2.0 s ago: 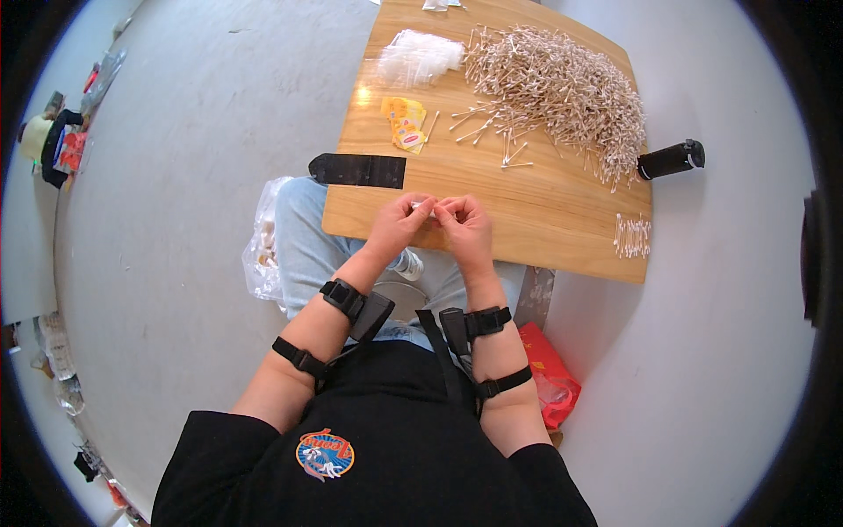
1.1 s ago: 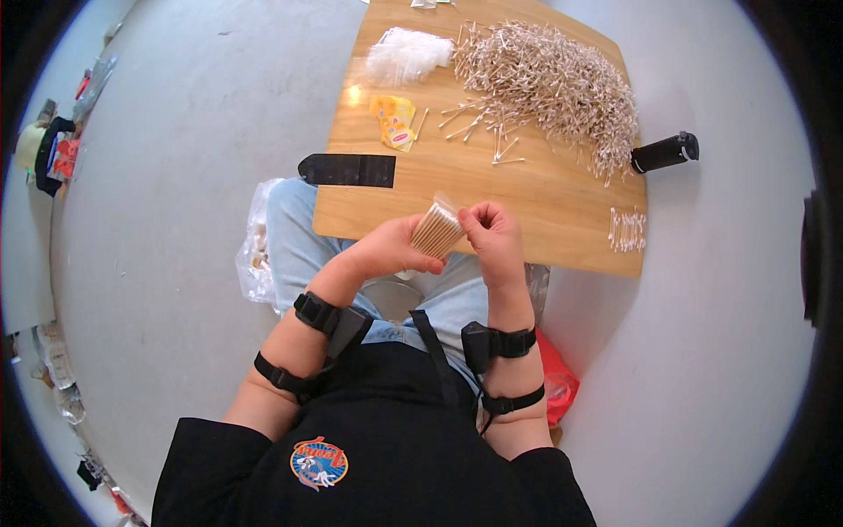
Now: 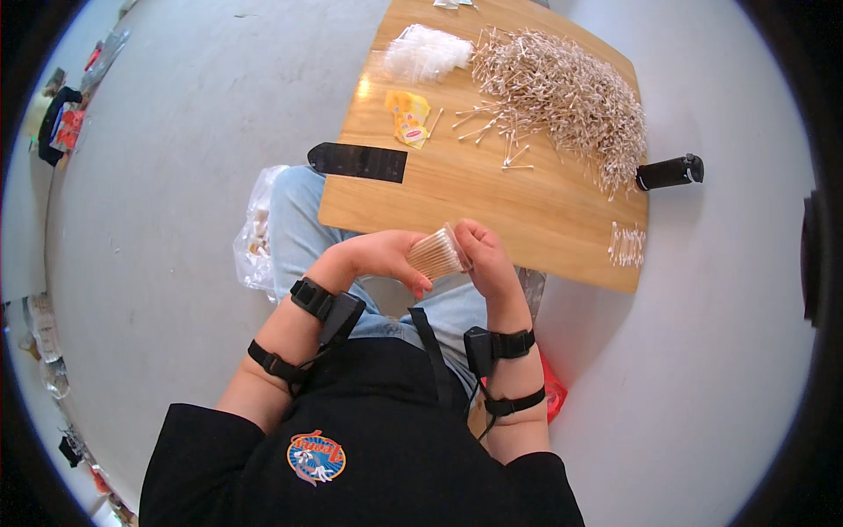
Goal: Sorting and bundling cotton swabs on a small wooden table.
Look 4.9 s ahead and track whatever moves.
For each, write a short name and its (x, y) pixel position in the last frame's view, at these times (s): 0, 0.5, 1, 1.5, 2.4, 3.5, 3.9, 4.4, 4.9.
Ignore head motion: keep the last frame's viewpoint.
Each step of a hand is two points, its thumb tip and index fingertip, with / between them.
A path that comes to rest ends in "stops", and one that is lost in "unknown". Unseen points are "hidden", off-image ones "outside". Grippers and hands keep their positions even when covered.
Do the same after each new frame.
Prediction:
clear packet filled with cotton swabs: (437, 253) (427, 273) (442, 240) (443, 236) (435, 243) hidden hidden hidden hidden
left hand: (431, 288)/(440, 264) (420, 304)/(428, 287) (439, 235)/(438, 230) (427, 201)/(431, 215) (446, 224)/(444, 223) (255, 222)/(259, 223) (340, 96)/(335, 100) (390, 77)/(381, 76) (409, 157)/(396, 161)
right hand: (456, 223)/(452, 242) (428, 235)/(433, 253) (472, 215)/(468, 227) (470, 214)/(467, 223) (454, 227)/(459, 231) (483, 200)/(487, 203) (474, 171)/(478, 176) (460, 171)/(465, 177) (438, 176)/(440, 179)

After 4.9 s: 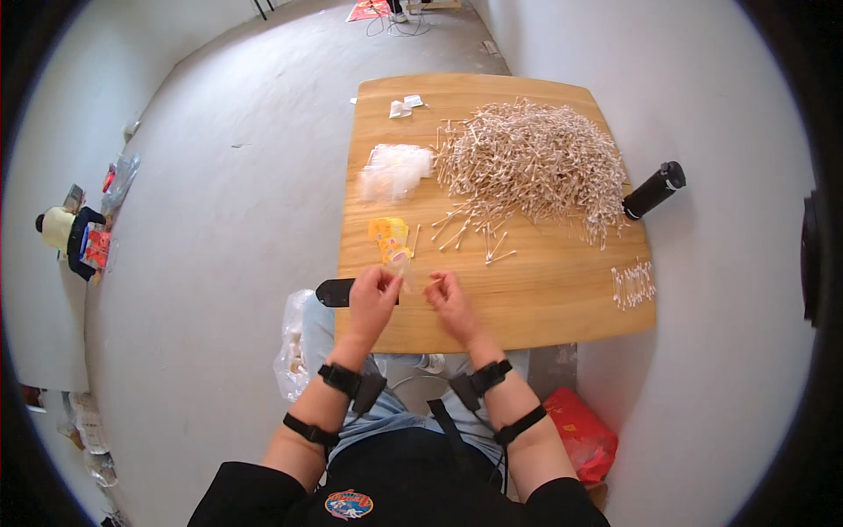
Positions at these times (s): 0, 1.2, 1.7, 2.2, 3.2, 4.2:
small empty clear plastic bag: (399, 270) (438, 411) (436, 433) (410, 437) (341, 341) (308, 288)
left hand: (398, 278)/(387, 283) (429, 395)/(430, 388) (430, 398)/(422, 402) (421, 396)/(428, 398) (354, 353)/(345, 331) (333, 294)/(341, 265)
right hand: (428, 287)/(432, 288) (439, 391)/(449, 398) (443, 405)/(437, 398) (451, 425)/(432, 421) (445, 325)/(440, 316) (482, 285)/(482, 281)

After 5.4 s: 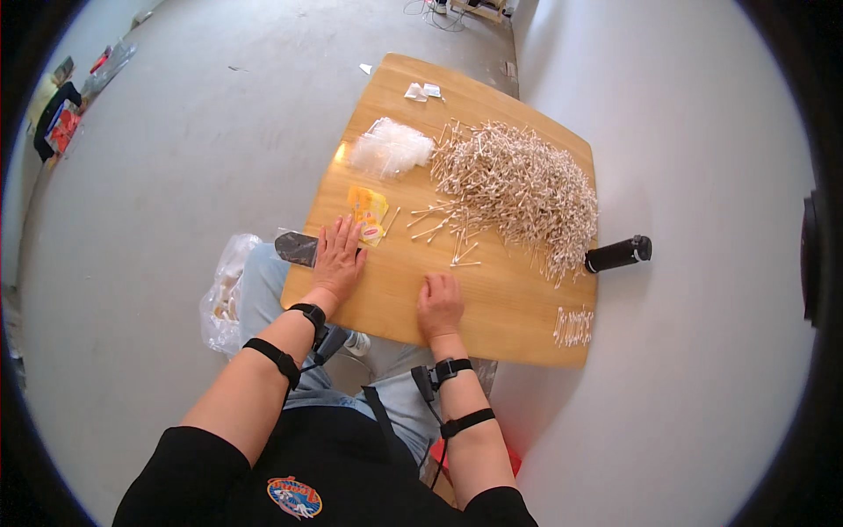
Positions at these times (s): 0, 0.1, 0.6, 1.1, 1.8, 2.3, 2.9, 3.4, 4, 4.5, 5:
large heap of loose cotton swabs: (519, 188) (519, 188) (519, 188) (528, 190) (530, 194) (535, 206) (535, 204) (533, 198) (527, 205) stops
right hand: (427, 281)/(427, 275) (410, 266)/(410, 255) (433, 247)/(434, 225) (438, 175)/(446, 150) (466, 227)/(463, 209) (432, 164)/(435, 147) (461, 214)/(459, 196) (478, 208)/(480, 190) (407, 278)/(416, 256) (422, 271)/(427, 257) (421, 268)/(425, 253)

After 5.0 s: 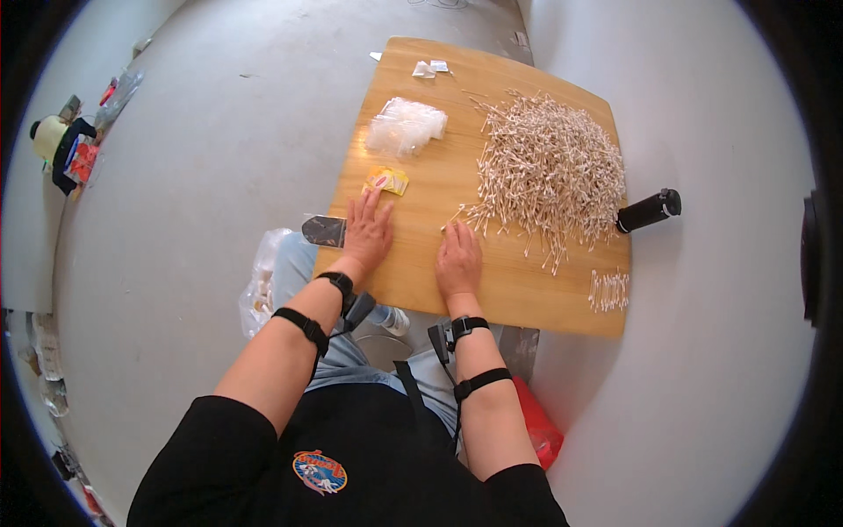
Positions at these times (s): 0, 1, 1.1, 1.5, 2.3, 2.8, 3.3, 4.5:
left hand: (390, 226)/(390, 205) (413, 259)/(416, 235) (414, 260)/(417, 236) (416, 265)/(425, 245) (414, 268)/(417, 250) (414, 268)/(416, 247) (415, 264)/(416, 240) (400, 259)/(409, 248)
right hand: (448, 241)/(451, 226) (435, 260)/(436, 257) (440, 260)/(441, 257) (446, 259)/(446, 258) (484, 234)/(491, 237) (468, 256)/(470, 255) (450, 260)/(451, 257) (435, 251)/(435, 248)

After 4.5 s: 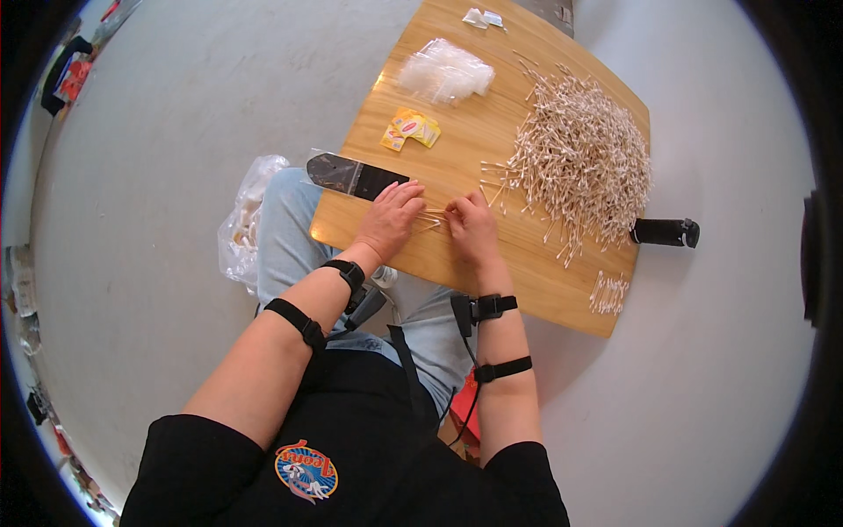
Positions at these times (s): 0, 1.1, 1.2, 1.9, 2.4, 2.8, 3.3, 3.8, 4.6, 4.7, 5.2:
left hand: (409, 215)/(422, 205) (419, 209)/(416, 202) (419, 209)/(416, 203) (413, 200)/(412, 186) (424, 212)/(426, 182) (427, 219)/(429, 185) (429, 221)/(433, 189) (428, 222)/(433, 190) (425, 219)/(430, 189) (425, 218)/(431, 188) (430, 227)/(436, 192)
right hand: (449, 213)/(450, 210) (441, 219)/(449, 211) (439, 223)/(448, 212) (431, 222)/(441, 213) (450, 227)/(458, 214) (452, 221)/(460, 204) (451, 222)/(456, 203) (446, 231)/(456, 210) (434, 226)/(440, 205) (435, 226)/(440, 206) (449, 226)/(452, 208)

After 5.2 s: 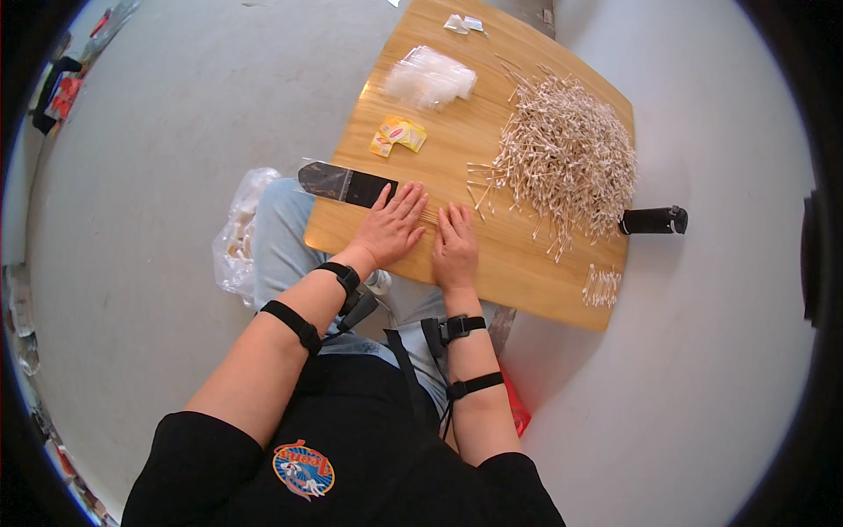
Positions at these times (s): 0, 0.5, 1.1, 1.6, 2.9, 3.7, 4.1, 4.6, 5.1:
right hand: (440, 228)/(442, 210) (423, 233)/(439, 206) (475, 216)/(482, 209) (451, 211)/(450, 202) (465, 200)/(459, 193) (456, 211)/(451, 201) (447, 206)/(447, 197) (445, 208)/(451, 206) (457, 204)/(460, 202)

